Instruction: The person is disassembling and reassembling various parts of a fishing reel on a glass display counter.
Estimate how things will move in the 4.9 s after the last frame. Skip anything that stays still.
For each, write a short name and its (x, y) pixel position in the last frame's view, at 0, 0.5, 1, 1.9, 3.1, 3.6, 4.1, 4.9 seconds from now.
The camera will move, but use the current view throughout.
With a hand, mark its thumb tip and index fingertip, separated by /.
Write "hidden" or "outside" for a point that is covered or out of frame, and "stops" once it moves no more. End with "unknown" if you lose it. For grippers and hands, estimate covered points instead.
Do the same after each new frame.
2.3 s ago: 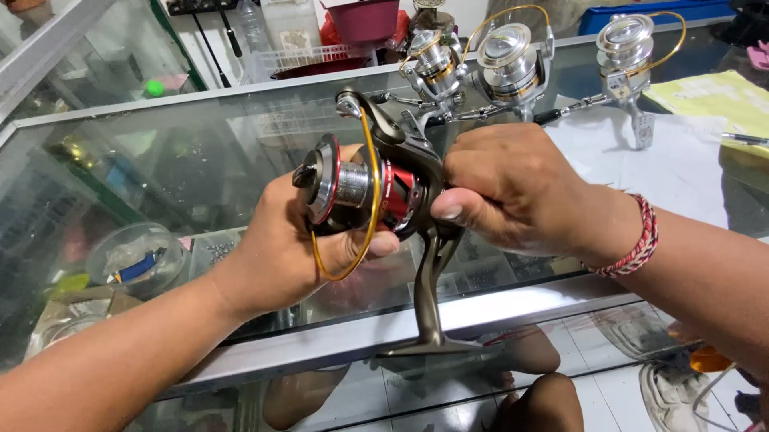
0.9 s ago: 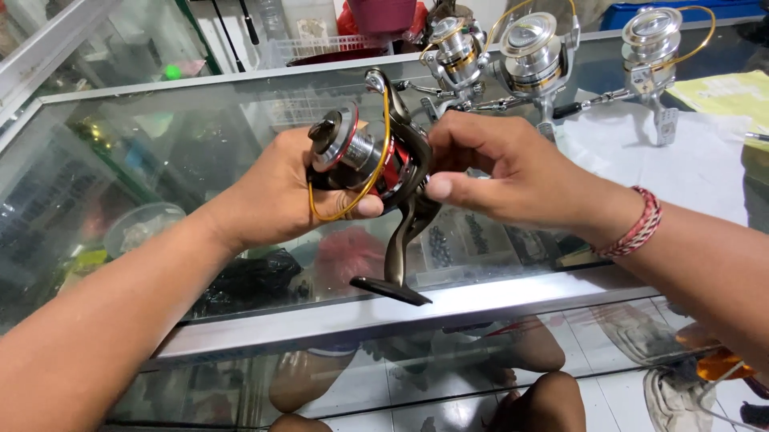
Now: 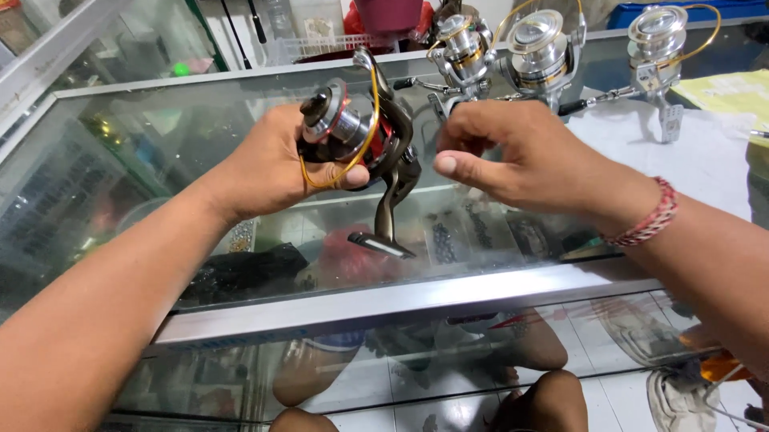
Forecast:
dark fishing reel body with gold bail: (393, 150) (405, 163) (406, 160) (407, 167) (410, 168) (414, 165) (415, 161) (411, 166)
silver and red spool: (345, 125) (362, 138) (362, 137) (362, 143) (366, 140) (368, 140) (371, 136) (368, 143)
dark round drag knob: (315, 108) (339, 123) (340, 121) (341, 128) (344, 124) (348, 124) (349, 124) (347, 130)
small silver handle screw cap: (410, 156) (421, 167) hidden hidden hidden hidden hidden hidden
left hand: (370, 173)/(378, 150) (378, 191)/(376, 159) (380, 192)/(382, 153) (380, 194)/(381, 156) (383, 193)/(382, 161) (388, 191)/(387, 162) (389, 188)/(387, 159) (387, 191)/(378, 115)
right hand: (437, 165)/(449, 164) (429, 166)/(421, 137) (464, 157)/(441, 83) (461, 151)/(437, 86) (427, 177)/(433, 70) (450, 166)/(422, 163) (468, 161)/(434, 96) (472, 159)/(437, 87)

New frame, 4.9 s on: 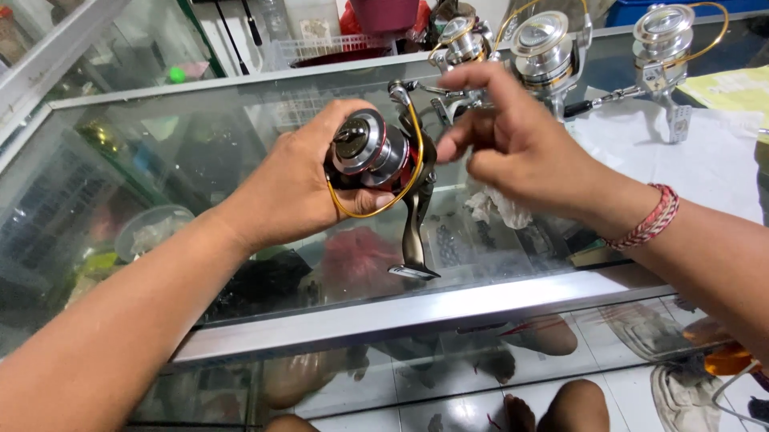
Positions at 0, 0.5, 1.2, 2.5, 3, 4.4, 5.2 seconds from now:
right hand: (478, 164)/(441, 92) (481, 170)/(441, 106) (474, 174)/(435, 107) (465, 173)/(443, 177) (467, 188)/(446, 191) (439, 188)/(444, 187) (432, 187)/(413, 167)

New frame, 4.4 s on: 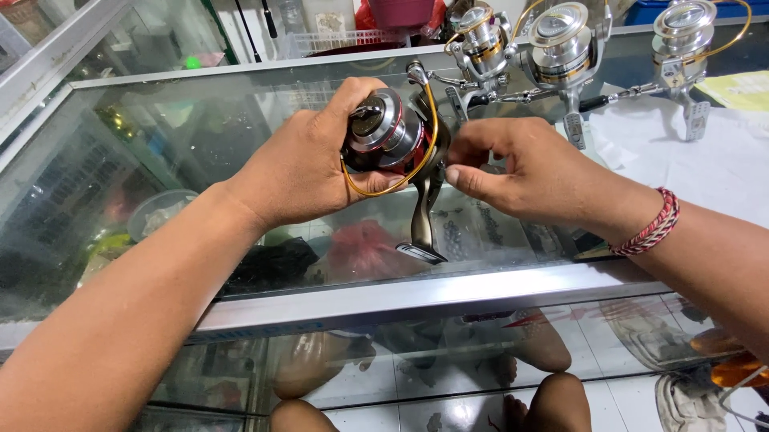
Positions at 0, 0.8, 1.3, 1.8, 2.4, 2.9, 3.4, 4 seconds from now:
right hand: (449, 175)/(453, 175) (441, 174)/(424, 154) (437, 171)/(421, 158) (436, 170)/(427, 163) (441, 175)/(424, 155) (444, 162)/(442, 129) (472, 133)/(466, 78) (468, 137)/(455, 97)

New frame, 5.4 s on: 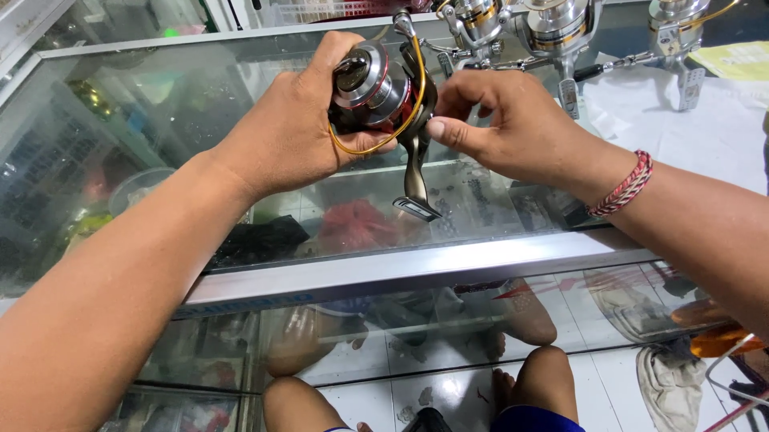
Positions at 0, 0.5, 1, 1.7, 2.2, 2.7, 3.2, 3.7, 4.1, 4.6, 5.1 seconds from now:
dark fishing reel body with gold bail: (416, 114) (415, 113) (415, 114) (413, 113) (411, 113) (410, 109) (406, 105) (395, 102) (393, 106) (386, 76) (404, 47)
silver and red spool: (373, 86) (372, 86) (370, 87) (368, 84) (367, 86) (367, 81) (362, 76) (354, 72) (354, 76) (361, 42) (385, 18)
dark round drag knob: (351, 68) (350, 68) (350, 69) (347, 65) (346, 68) (346, 61) (342, 59) (335, 56) (337, 57) (342, 14) (352, 3)
crank handle with black grip: hidden hidden hidden hidden hidden hidden hidden (308, 125) (302, 123) (314, 125) (324, 127)
small silver handle screw cap: hidden hidden hidden (431, 116) (429, 118) (430, 116) (435, 106) (436, 168) stops
left hand: (387, 145)/(369, 61) (389, 144)/(369, 61) (387, 145)/(369, 60) (387, 141)/(370, 49) (386, 140)/(367, 50) (388, 136)/(368, 46) (385, 132)/(366, 44) (349, 153)/(363, 14) (319, 147)/(339, 31) (333, 103)/(354, 75) (306, 121)/(309, 80)
right hand: (430, 127)/(439, 126) (429, 125)/(434, 123) (426, 124)/(432, 123) (427, 127)/(429, 116) (431, 128)/(432, 120) (429, 117)/(434, 113) (432, 114)/(438, 103) (437, 145)/(435, 126) (413, 219)/(386, 172) (412, 176)/(403, 162) (427, 139)/(422, 128)

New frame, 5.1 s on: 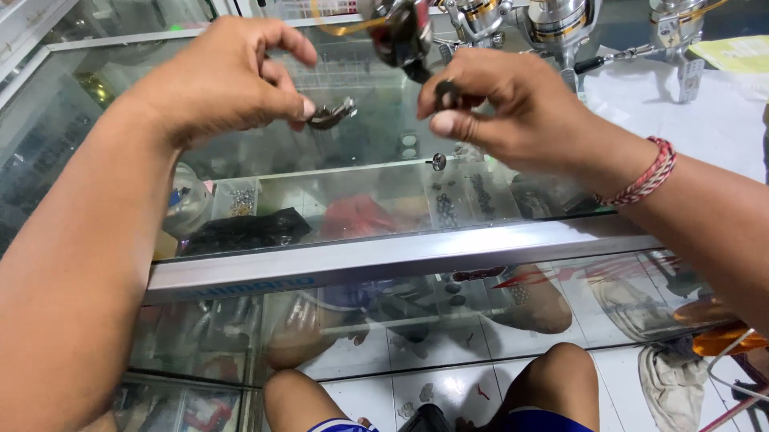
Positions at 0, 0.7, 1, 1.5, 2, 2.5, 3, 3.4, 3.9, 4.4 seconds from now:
dark fishing reel body with gold bail: (406, 36) (404, 43) (409, 32) (393, 61) (397, 77) (408, 66) stops
silver and red spool: (387, 7) outside outside (364, 26) (371, 49) (383, 33) (381, 25) stops
dark round drag knob: outside outside outside (345, 7) (345, 41) (353, 19) (350, 11) stops
crank handle with black grip: (327, 116) (383, 146) (381, 147) (372, 140) stops
left hand: (309, 111)/(313, 71) (376, 152)/(386, 143) (369, 147)/(377, 135) outside (330, 5)/(297, 42) (362, 50)/(345, 18) (356, 39)/outside (350, 65)/(355, 3) (350, 24)/(358, 5) (364, 58)/(306, 34)
right hand: (428, 127)/(423, 117) (432, 135)/(417, 123) (430, 128)/(422, 117) (430, 155)/(417, 143) (435, 162)/(414, 151) (445, 151)/(430, 146) (451, 139)/(432, 137) (444, 143)/(427, 142) (444, 148)/(434, 147) (449, 147)/(434, 148)

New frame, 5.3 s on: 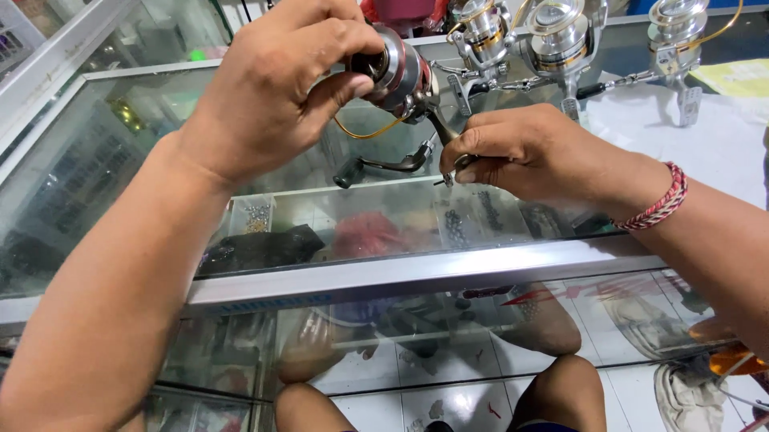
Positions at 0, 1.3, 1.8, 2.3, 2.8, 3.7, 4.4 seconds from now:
dark fishing reel body with gold bail: (418, 98) (447, 57) (391, 92) (324, 94) (348, 124) (313, 102) (329, 105)
silver and red spool: (394, 70) (436, 9) (392, 22) (348, 37) (397, 104) (435, 64) (398, 94)
dark round drag knob: (370, 62) (317, 156) hidden hidden hidden (320, 154) (320, 154)
left hand: (369, 71)/(379, 49) (331, 165)/(323, 166) (436, 129)/outside (365, 106)/(359, 24) (378, 167)/(390, 105) (310, 53)/(330, 84) (341, 53)/(325, 94)
right hand: (459, 174)/(445, 174) (478, 152)/(465, 136) (442, 194)/(426, 181) (489, 169)/(461, 147) (475, 134)/(466, 89) (428, 49)/(415, 8) (388, 111)/(379, 73)

